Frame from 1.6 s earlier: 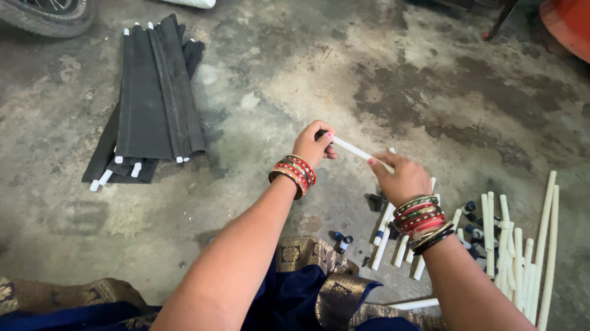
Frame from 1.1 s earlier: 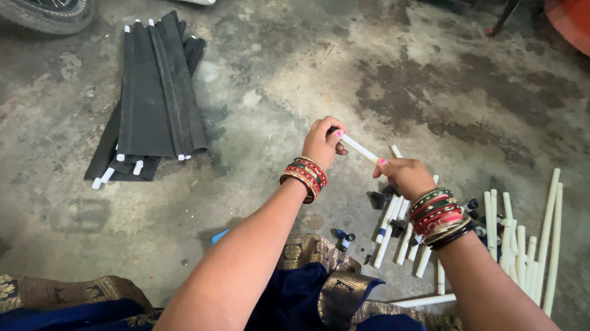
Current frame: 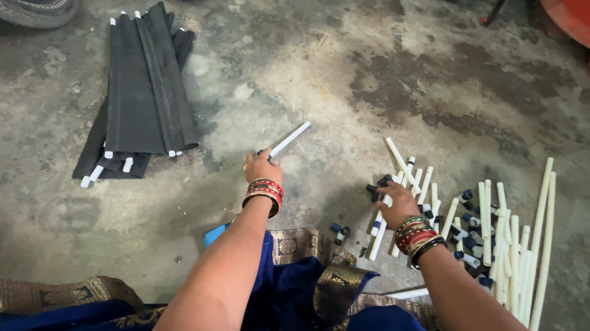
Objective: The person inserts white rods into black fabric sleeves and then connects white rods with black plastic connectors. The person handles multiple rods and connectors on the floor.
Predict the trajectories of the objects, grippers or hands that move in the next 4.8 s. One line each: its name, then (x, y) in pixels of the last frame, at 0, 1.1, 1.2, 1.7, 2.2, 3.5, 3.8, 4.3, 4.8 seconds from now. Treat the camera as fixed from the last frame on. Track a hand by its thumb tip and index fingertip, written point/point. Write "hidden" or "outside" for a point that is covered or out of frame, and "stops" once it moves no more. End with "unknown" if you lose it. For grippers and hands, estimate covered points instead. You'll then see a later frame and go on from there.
white rod with blue band: (380, 215) (380, 215) (380, 215) (383, 204) (398, 175) (385, 173) (383, 165) (373, 159) (370, 169)
black plastic connector: (374, 191) (339, 155) (339, 158) (343, 169) (345, 169) (340, 165) (332, 160) (324, 156) (325, 152)
black plastic connector: (385, 180) (385, 180) (385, 180) (385, 180) (361, 173) (356, 182) stops
left hand: (273, 164)/(269, 152) (344, 162)/(342, 156) (343, 165)/(341, 164) (346, 175)/(344, 165) (346, 176)/(347, 161) (342, 170)/(347, 153) (336, 166)/(341, 149) (329, 161)/(330, 147) (331, 161)/(333, 144)
right hand: (379, 202)/(380, 190) (382, 169)/(375, 169) (388, 185)/(387, 185) (374, 216)/(394, 222) (412, 189)/(414, 187) (413, 168)/(413, 177) (403, 157)/(403, 168) (405, 159)/(404, 154) (402, 165)/(405, 181)

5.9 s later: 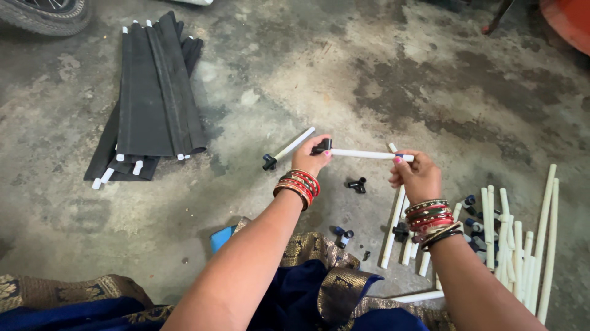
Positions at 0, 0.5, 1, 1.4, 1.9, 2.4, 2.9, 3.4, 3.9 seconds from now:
white rod with blue band: (372, 154) (372, 157) (371, 157) (374, 160) (389, 162) (400, 161) (408, 165) (413, 158) (415, 148)
black plastic connector: (323, 146) (327, 145) (327, 147) (332, 150) (339, 161) (351, 167) (359, 167) (362, 168) (365, 162)
left hand: (330, 152)/(330, 138) (334, 153)/(334, 136) (320, 143)/(329, 140) (325, 149)/(333, 142) (329, 152)/(340, 166) (350, 170)/(359, 164) (363, 167)/(368, 160) (363, 171)/(372, 161) (362, 164)/(365, 162)
right hand: (397, 158)/(397, 154) (404, 157)/(404, 170) (402, 152)/(404, 172) (410, 155)/(412, 173) (414, 156)/(413, 155) (426, 149)/(423, 154) (430, 156)/(426, 159) (426, 150)/(424, 153) (417, 149)/(414, 145)

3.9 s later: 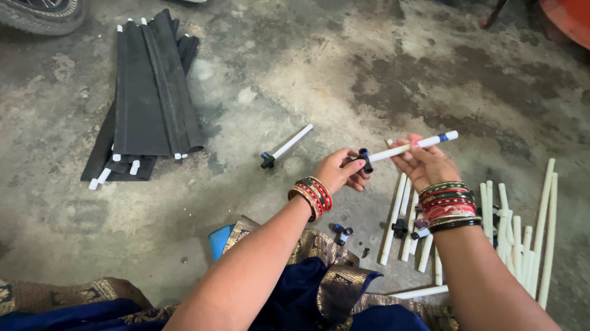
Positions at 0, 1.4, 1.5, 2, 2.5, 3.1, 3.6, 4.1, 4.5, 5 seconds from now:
white rod with blue band: (413, 146) (416, 143) (415, 140) (420, 138) (413, 129) (416, 157) (424, 146) (425, 141) (417, 149) (418, 151)
left hand: (360, 162)/(363, 160) (374, 163)/(372, 149) (367, 164)/(369, 159) (366, 158)/(373, 157) (355, 150)/(361, 156) (365, 157)/(368, 150) (369, 159)/(373, 150) (366, 143)/(367, 158) (372, 166)/(368, 147) (369, 156)/(372, 157)
right hand: (415, 147)/(412, 143) (399, 149)/(399, 150) (398, 145)/(396, 147) (411, 135)/(409, 136) (407, 139)/(404, 129) (409, 148)/(406, 150) (409, 142)/(410, 143) (410, 139)/(410, 139) (406, 144)/(405, 144) (407, 148)/(406, 146)

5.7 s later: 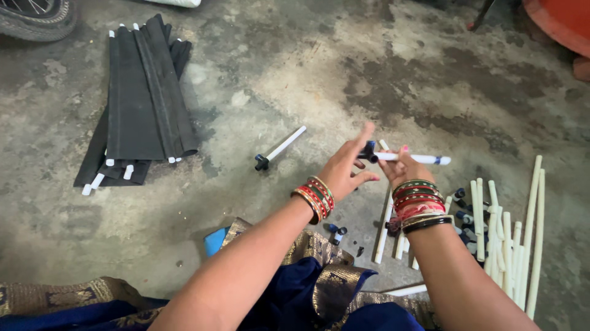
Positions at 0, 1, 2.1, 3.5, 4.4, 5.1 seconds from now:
white rod with blue band: (411, 158) (412, 147) (309, 160) stops
black plastic connector: (368, 153) (363, 164) (288, 180) (284, 186) stops
black plastic connector: (353, 182) (353, 182) (353, 182) (336, 169) (331, 165) (322, 161)
short white rod: (384, 146) (384, 146) (384, 146) (384, 146) (392, 144) (373, 151)
left hand: (376, 174)/(369, 126) (375, 166)/(371, 150) (293, 175)/(285, 183) (333, 181)/(331, 160) (331, 170)/(331, 164) (325, 163)/(328, 156)
right hand: (404, 151)/(400, 153) (402, 142)/(401, 144) (389, 179)/(385, 179) (346, 182)/(342, 183) (413, 166)/(417, 172) (405, 154)/(415, 152)

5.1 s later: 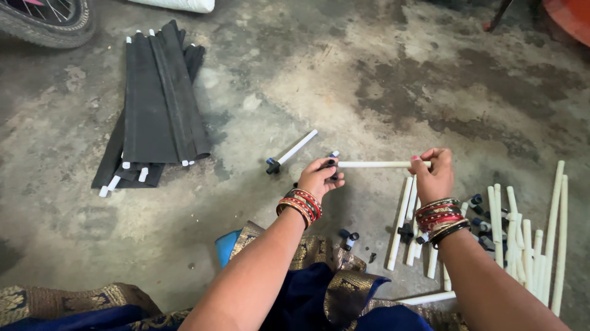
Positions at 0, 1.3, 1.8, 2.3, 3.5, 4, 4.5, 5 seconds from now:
black plastic connector: (330, 167) (342, 167) (348, 165) (352, 160) (364, 161) (363, 176) (321, 179) (313, 185)
short white rod: (383, 165) (398, 161) (395, 170) (403, 154) (413, 145) (408, 166) (347, 168) (340, 172)
left hand: (333, 168)/(336, 161) (351, 167)/(355, 165) (355, 167)/(359, 159) (356, 158)/(363, 148) (360, 166)/(368, 167) (363, 179)/(370, 178) (321, 179)/(318, 177) (310, 181)/(305, 168)
right hand: (416, 159)/(426, 157) (413, 153)/(408, 156) (407, 167)/(405, 168) (415, 151)/(415, 148) (409, 144)/(405, 142) (405, 164)/(403, 165) (405, 189)/(403, 185) (418, 216)/(418, 212)

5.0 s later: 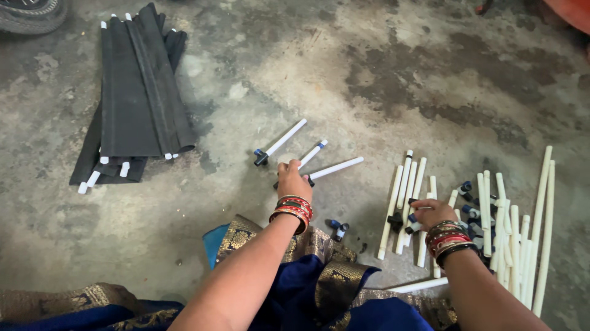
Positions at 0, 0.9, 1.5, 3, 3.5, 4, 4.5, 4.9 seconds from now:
short white rod: (336, 168) (333, 185) stops
black plastic connector: (396, 222) (358, 178) (337, 182) (350, 197) (361, 168) (405, 198) (393, 189) (379, 183)
white rod with black band: (405, 179) (405, 179) (405, 179) (406, 149) (418, 146) (461, 156) (458, 156) (449, 162)
left hand: (304, 176)/(299, 162) (347, 175)/(344, 164) (337, 179)/(336, 177) (355, 193)/(349, 187) (361, 160)/(359, 143) (397, 182)/(399, 172) (391, 181)/(388, 172) (368, 172)/(368, 158)
right hand: (412, 210)/(412, 206) (367, 185)/(364, 169) (377, 219)/(395, 208) (444, 160)/(443, 161) (472, 133)/(468, 131) (455, 145)/(473, 130) (445, 152)/(444, 145) (438, 160)/(436, 152)

